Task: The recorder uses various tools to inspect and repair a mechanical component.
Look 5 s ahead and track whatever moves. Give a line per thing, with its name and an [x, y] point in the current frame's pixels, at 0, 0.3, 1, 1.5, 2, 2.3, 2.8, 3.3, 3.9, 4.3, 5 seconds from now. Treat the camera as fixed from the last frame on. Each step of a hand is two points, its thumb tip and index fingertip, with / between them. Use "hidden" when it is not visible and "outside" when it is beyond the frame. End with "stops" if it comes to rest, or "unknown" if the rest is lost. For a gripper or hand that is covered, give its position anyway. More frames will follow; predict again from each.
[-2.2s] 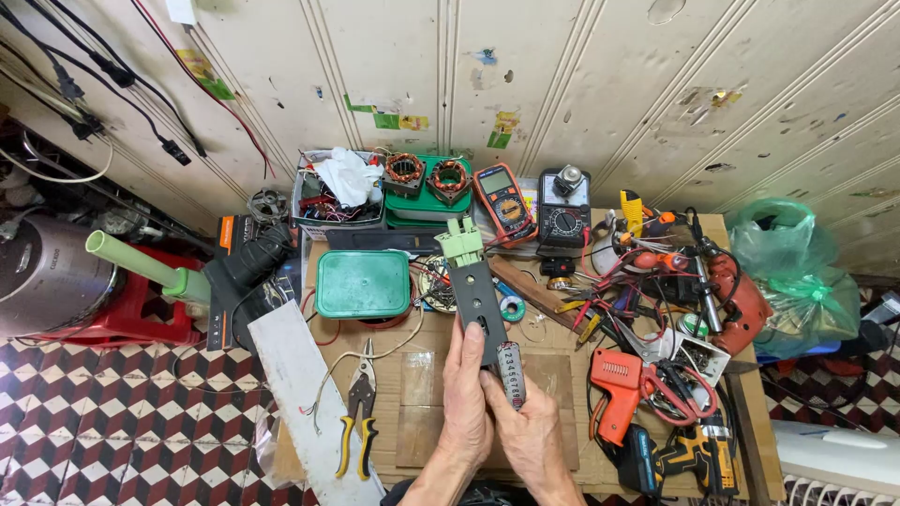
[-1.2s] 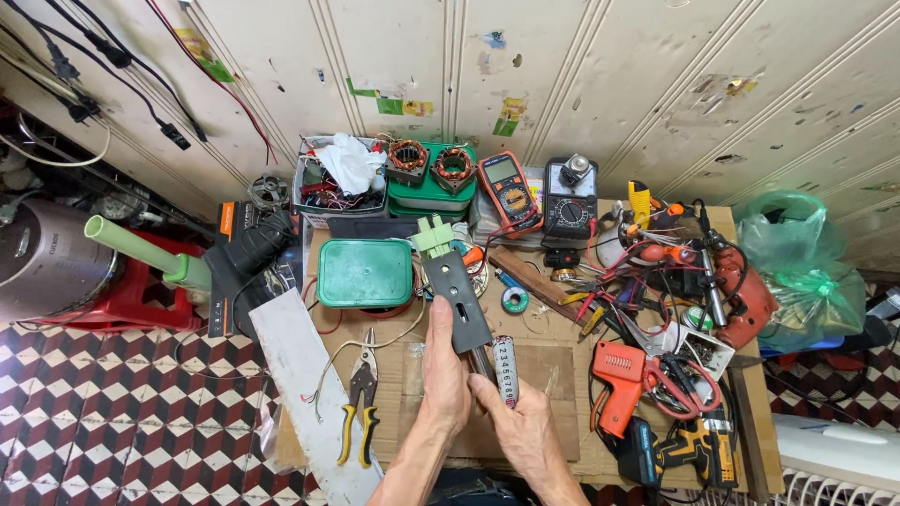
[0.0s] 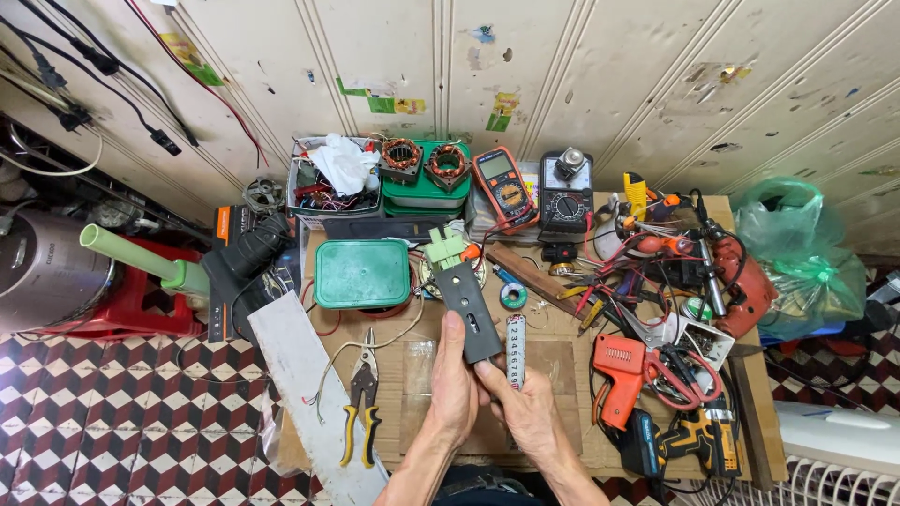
dark gray housing with green plastic end: [461, 295] [466, 295] [460, 301] [446, 324] [470, 344] [470, 342] [430, 362] [430, 355] [423, 369] [426, 375] [427, 376]
shiny metal tube: hidden hidden [481, 372] [456, 400] [465, 424] [466, 423] [445, 436] [450, 425] [467, 417] [475, 423] [477, 419]
short strip of measuring tape: [516, 351] [514, 354] [504, 359] [537, 349] [525, 334] [516, 343] [505, 363] [481, 359] [473, 339] [498, 340] [498, 340]
left hand: [447, 318]/[482, 327] [454, 318]/[483, 317] [450, 322]/[476, 318] [429, 327]/[457, 331] [452, 354]/[473, 351] [452, 354]/[476, 347] [414, 364]/[440, 368] [409, 357]/[449, 358] [432, 380]/[425, 373] [433, 382]/[425, 386] [437, 384]/[430, 385]
right hand: [485, 367]/[483, 392] [487, 368]/[487, 396] [482, 373]/[482, 395] [548, 370]/[543, 376] [544, 355]/[539, 347] [536, 364]/[533, 355] [525, 380]/[521, 375] [506, 377]/[498, 372] [490, 333]/[485, 324] [483, 290]/[486, 276] [483, 280]/[479, 267]

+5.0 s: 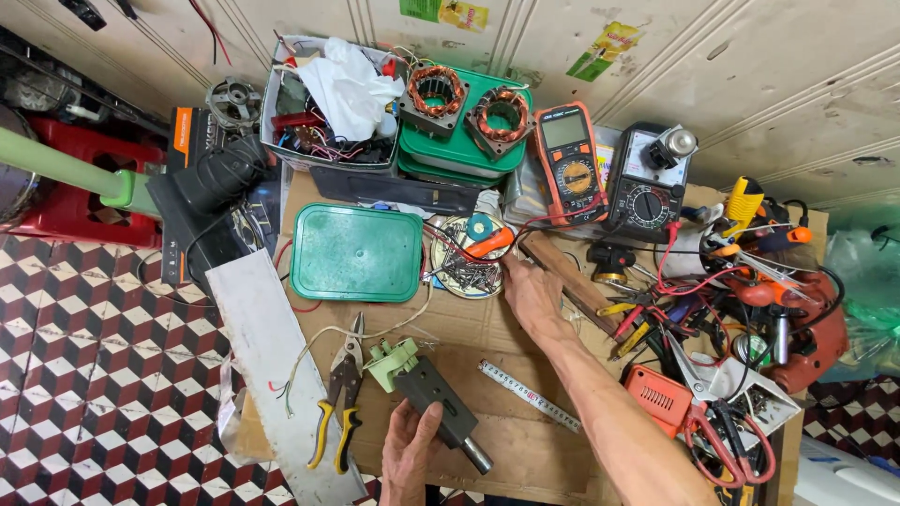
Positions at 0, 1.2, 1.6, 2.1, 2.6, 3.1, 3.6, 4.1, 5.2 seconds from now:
dark gray housing with green plastic end: [422, 389] [422, 398] [426, 395] [439, 399] [425, 405] [425, 401] [429, 401] [422, 395] [451, 421]
shiny metal tube: [475, 455] [479, 459] [477, 456] [483, 463] [475, 467] [476, 464] [479, 465] [474, 453] [525, 452]
orange-handled screwdriver: [488, 245] [473, 251] [538, 259] [535, 335] [580, 348] stops
left hand: [434, 409]/[423, 395] [433, 409]/[423, 403] [433, 408]/[429, 399] [440, 411]/[436, 399] [428, 421]/[426, 406] [428, 414]/[427, 406] [431, 416]/[430, 404] [418, 407]/[424, 394] [471, 414]/[435, 391]
right hand: [508, 277]/[506, 259] [496, 250]/[485, 236] [551, 279]/[565, 259] [550, 357]/[554, 338] [504, 279]/[495, 254] [507, 294]/[504, 280] [491, 288]/[491, 279] [483, 396]/[483, 393] [508, 480]/[519, 501]

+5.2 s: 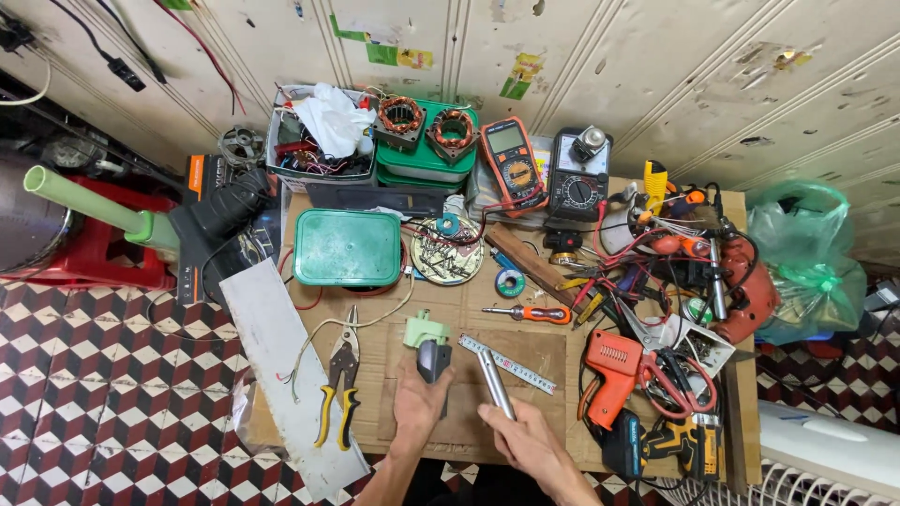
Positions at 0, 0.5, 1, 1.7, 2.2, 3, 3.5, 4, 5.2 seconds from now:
shiny metal tube: [496, 384] [452, 318] [443, 292] [440, 289] [437, 296] [442, 323] [470, 336] [473, 326] [505, 342]
small screw: hidden hidden hidden hidden hidden [473, 264] [478, 314] [486, 314] hidden
left hand: [452, 371]/[421, 358] [456, 314]/[459, 310] [444, 286]/[439, 274] [446, 281]/[431, 265] [442, 288]/[428, 272] [448, 319]/[431, 292] [482, 340]/[461, 303] [490, 342]/[464, 302] [519, 349]/[490, 307]
right hand: [483, 407]/[496, 426] [470, 340]/[483, 338] [471, 250]/[475, 242] [480, 245]/[467, 240] [466, 247]/[470, 249] [487, 263]/[477, 262] [486, 321]/[483, 293] [492, 321]/[497, 288] [514, 304]/[513, 290]

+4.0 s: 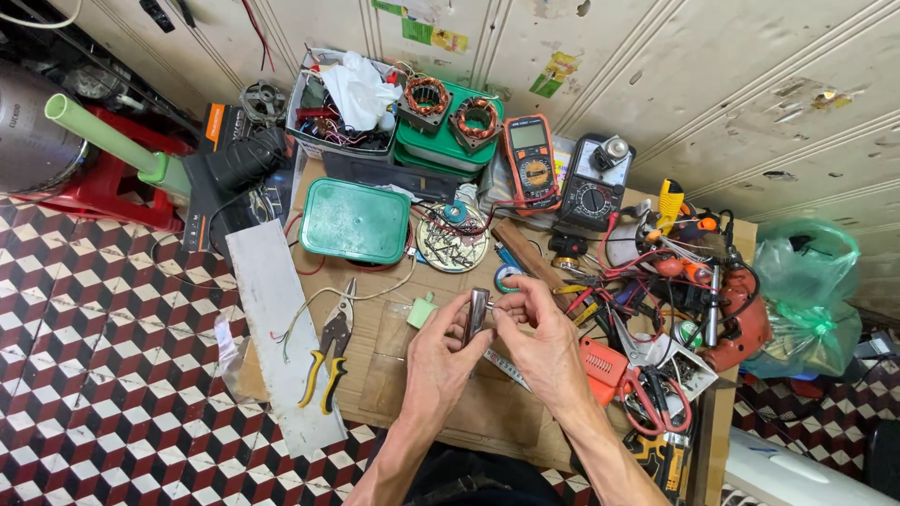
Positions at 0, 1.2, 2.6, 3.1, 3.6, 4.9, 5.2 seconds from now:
shiny metal tube: [475, 318] [505, 338] [276, 242] [243, 328] [286, 354] [234, 338] [206, 276]
green-lidded plastic box: [354, 221] [354, 221] [343, 220] [296, 268] [358, 310] [290, 283] [257, 217]
left hand: [490, 336]/[470, 292] [517, 347]/[495, 302] [305, 227]/[306, 238] [257, 293]/[267, 307] [304, 336]/[318, 341] [248, 310]/[265, 328] [218, 243]/[233, 253]
right hand: [496, 316]/[505, 284] [519, 303]/[521, 288] [377, 232]/[400, 222] [485, 284]/[489, 283] [443, 226]/[472, 197] [385, 235]/[392, 236] [383, 255]/[385, 253]

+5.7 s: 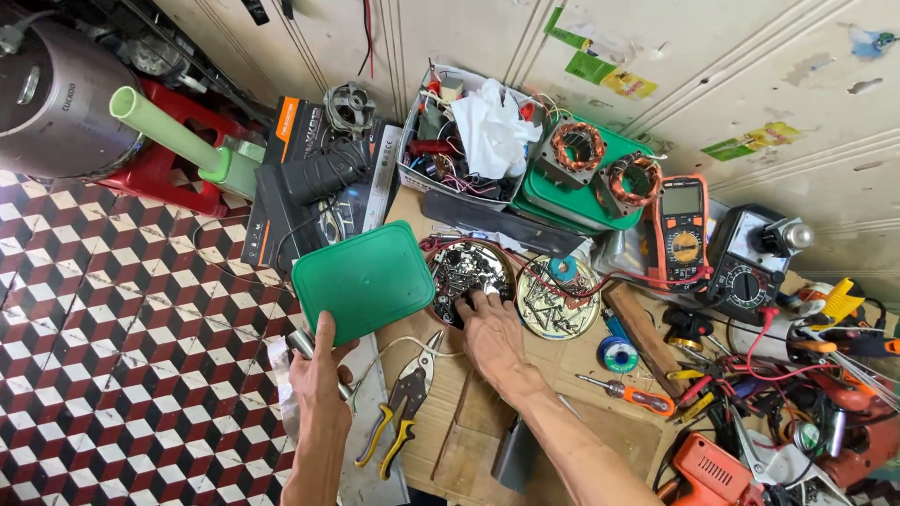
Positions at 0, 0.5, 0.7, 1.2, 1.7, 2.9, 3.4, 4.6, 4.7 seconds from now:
shiny metal tube: [312, 356] [309, 356] [312, 359] [299, 375] [304, 371] [309, 369] [377, 324] outside outside
green-lidded plastic box: [363, 282] [356, 282] [357, 284] [356, 309] [365, 306] [369, 304] [454, 291] [538, 418] [538, 418]
long silver bolt: hidden hidden hidden hidden [483, 272] [547, 370] [546, 397] outside outside
left hand: [327, 318]/[331, 323] [319, 318]/[326, 332] [321, 321]/[327, 335] [317, 344]/[320, 355] [327, 340]/[333, 357] [330, 339]/[320, 343] [407, 317]/[405, 325] outside/[637, 477] outside/[640, 466]
right hand: [474, 332]/[462, 303] [475, 281]/[470, 272] [479, 273]/[471, 265] [481, 258]/[485, 264] [493, 272]/[487, 264] [549, 382]/[547, 371] [563, 415]/[551, 400] outside outside

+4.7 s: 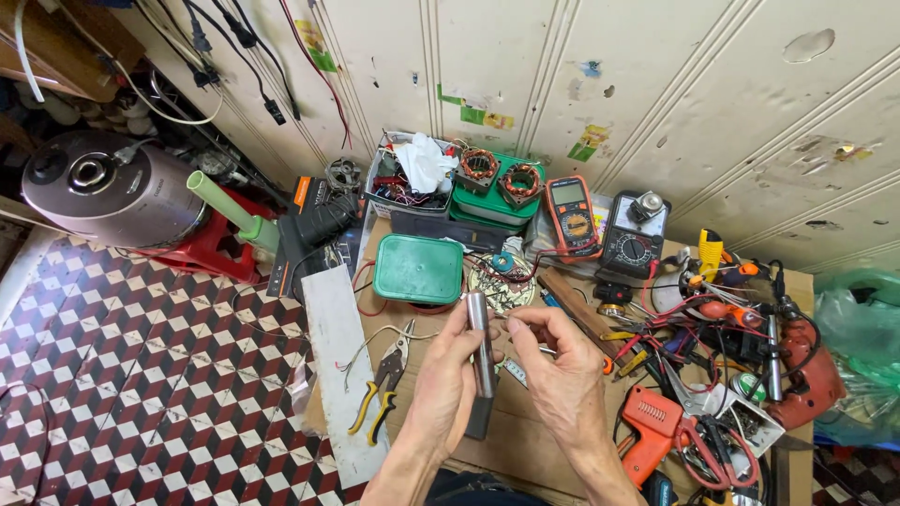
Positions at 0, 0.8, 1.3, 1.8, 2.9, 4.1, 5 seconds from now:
shiny metal tube: [481, 344] [486, 317] [492, 311] [495, 325] [534, 360] [518, 360] [509, 361]
long silver bolt: [501, 319] [502, 315] [507, 311] [510, 319] [541, 349] [531, 345] hidden
left hand: [477, 327]/[485, 295] [502, 327]/[488, 293] [497, 328]/[486, 295] [502, 340]/[493, 304] [521, 374]/[523, 345] [505, 335]/[508, 307] [494, 335]/[513, 321]
right hand: [514, 326]/[513, 318] [511, 324]/[516, 312] [514, 323]/[520, 313] [521, 328]/[522, 321] [557, 360]/[547, 369] [544, 353]/[536, 335] [533, 355]/[521, 336]

